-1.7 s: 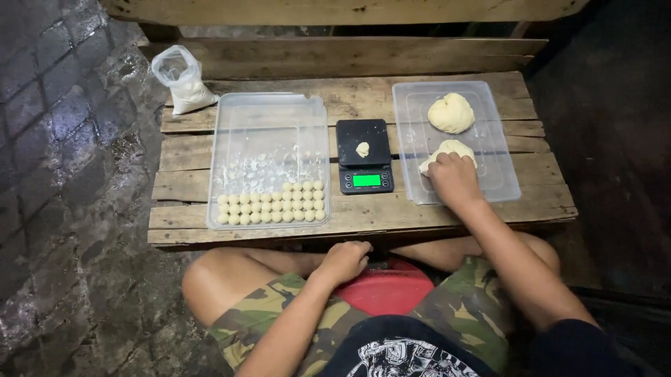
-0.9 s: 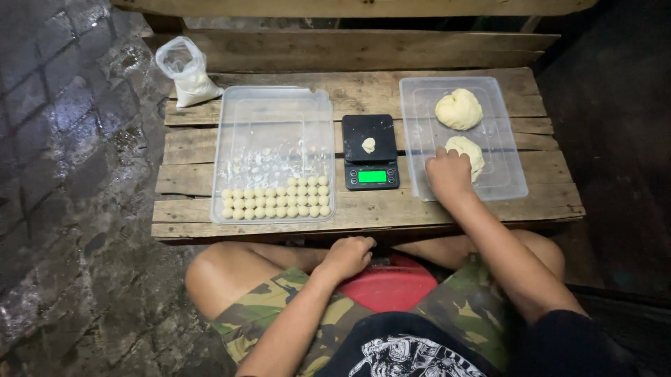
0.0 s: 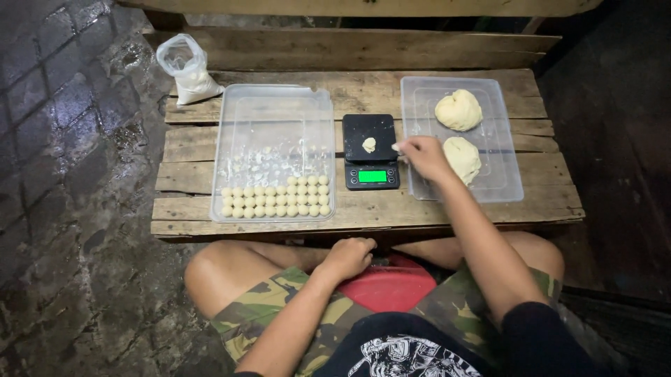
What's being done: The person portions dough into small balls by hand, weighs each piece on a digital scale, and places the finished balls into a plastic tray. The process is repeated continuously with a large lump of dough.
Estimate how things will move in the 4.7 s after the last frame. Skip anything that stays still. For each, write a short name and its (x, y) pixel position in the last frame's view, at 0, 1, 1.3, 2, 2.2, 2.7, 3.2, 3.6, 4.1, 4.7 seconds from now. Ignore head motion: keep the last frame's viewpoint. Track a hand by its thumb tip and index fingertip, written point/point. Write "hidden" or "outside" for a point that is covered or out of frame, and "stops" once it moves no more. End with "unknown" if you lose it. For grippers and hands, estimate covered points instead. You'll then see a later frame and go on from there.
right hand: (402, 146)/(400, 152) (432, 169)/(435, 170) (430, 167)/(433, 170) (397, 141)/(396, 144) (378, 137)/(377, 139) (415, 152)/(416, 147) (433, 171)/(436, 172) (433, 173)/(437, 178) (436, 155)/(432, 158) (365, 149)/(377, 146)

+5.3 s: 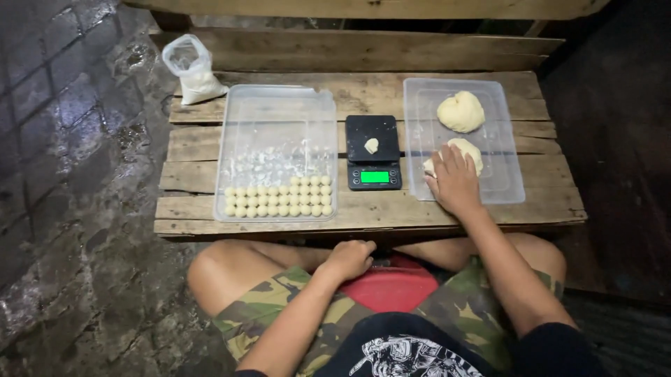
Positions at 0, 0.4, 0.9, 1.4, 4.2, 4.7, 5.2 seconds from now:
small dough ball: (371, 146) (371, 146) (370, 144) hidden hidden hidden (315, 227)
left hand: (370, 259)/(373, 251) (369, 260)/(372, 252) (369, 259)/(371, 251) (361, 217)/(369, 227) (385, 244)/(397, 222) (390, 281)/(394, 239) (320, 227)/(316, 217)
right hand: (427, 175)/(434, 153) (394, 150)/(400, 135) (373, 149)/(367, 135) (369, 253)/(362, 239) (387, 274)/(399, 228) (383, 253)/(401, 227) (414, 258)/(421, 215)

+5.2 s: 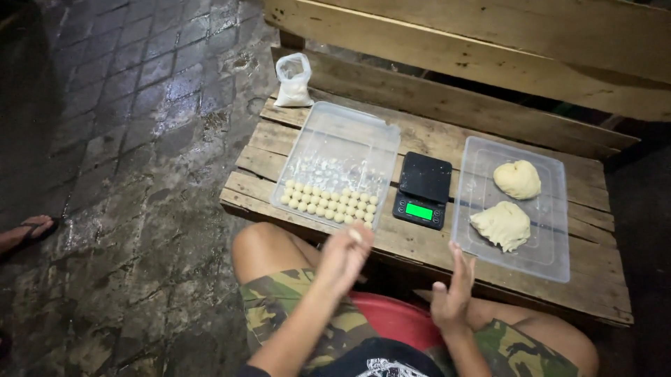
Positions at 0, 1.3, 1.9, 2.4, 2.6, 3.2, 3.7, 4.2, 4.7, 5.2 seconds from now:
small dough ball: (355, 235) hidden (339, 189) stops
small dough ball: hidden hidden hidden hidden hidden hidden (509, 238) (457, 227) (421, 248) (411, 223)
left hand: (361, 236)/(359, 226) (346, 193)/(344, 186) (467, 267)/(469, 262) (472, 256)/(470, 252) (472, 255)/(470, 253) (470, 255)/(465, 252) (470, 255)/(467, 253) (443, 242)/(445, 229) (424, 249)/(430, 245) (411, 223)/(413, 219)
right hand: (439, 288)/(456, 252) (456, 265)/(471, 248) (484, 243)/(499, 231) (481, 238)/(485, 228) (480, 234)/(482, 226) (485, 239)/(485, 237) (507, 234)/(508, 232) (473, 232)/(489, 216) (434, 259)/(443, 235) (450, 256)/(471, 242)

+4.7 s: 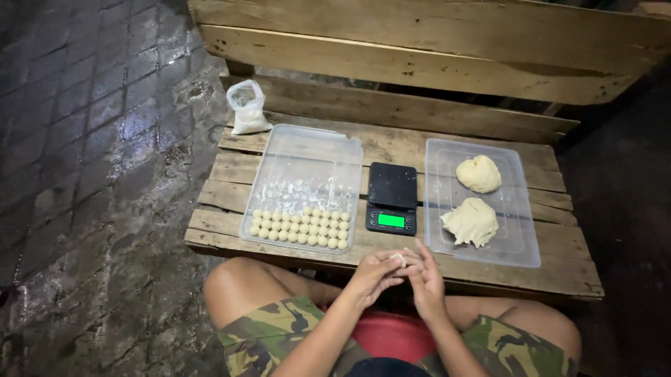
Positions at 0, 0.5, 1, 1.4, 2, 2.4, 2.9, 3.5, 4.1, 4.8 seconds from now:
small dough ball: (398, 260) (386, 234) (397, 192) stops
left hand: (401, 261)/(406, 254) (386, 234)/(387, 230) (394, 199)/(393, 200) (423, 265)/(423, 262) (441, 256)/(435, 258) (439, 258)/(434, 257) (440, 258)/(437, 246) (438, 257)/(436, 258) stops
right hand: (411, 270)/(418, 243) (428, 262)/(445, 245) (442, 258)/(456, 243) (451, 242)/(462, 229) (460, 244)/(464, 245) (435, 203)/(431, 201) (394, 195)/(398, 196) (445, 231)/(447, 225) (454, 229)/(456, 232) (414, 187)/(413, 193)

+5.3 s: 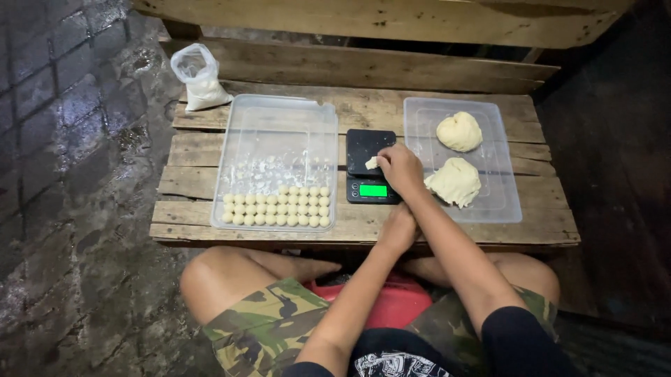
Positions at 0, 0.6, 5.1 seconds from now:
left hand: (418, 224)/(418, 212) (422, 223)/(420, 225) (382, 254)/(388, 244)
right hand: (378, 160)/(380, 155) (432, 194)/(434, 194) (391, 306)/(409, 263)

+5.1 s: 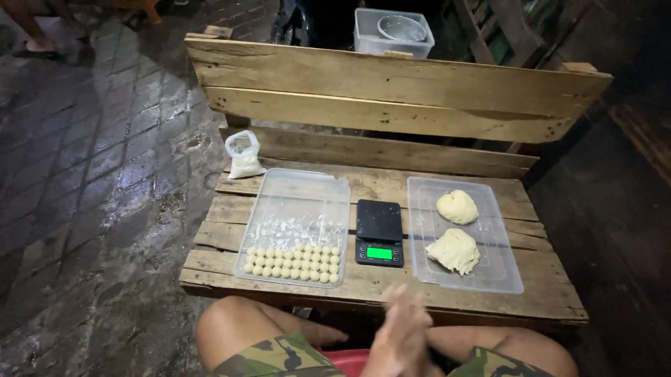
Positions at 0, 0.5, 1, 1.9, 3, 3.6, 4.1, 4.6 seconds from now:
small dough ball: hidden hidden (387, 341) (282, 243) (291, 247) stops
left hand: (387, 311)/(393, 302) (381, 321)/(391, 289) (383, 334)/(391, 307) (294, 243)/(285, 236) (359, 275)/(356, 272) (434, 285)/(428, 285) stops
right hand: (388, 344)/(404, 303) (392, 341)/(408, 296) (384, 321)/(401, 286) (416, 308)/(430, 279) (449, 278)/(464, 262) (444, 264)/(447, 266) (446, 268)/(447, 270) (456, 273)/(456, 268)

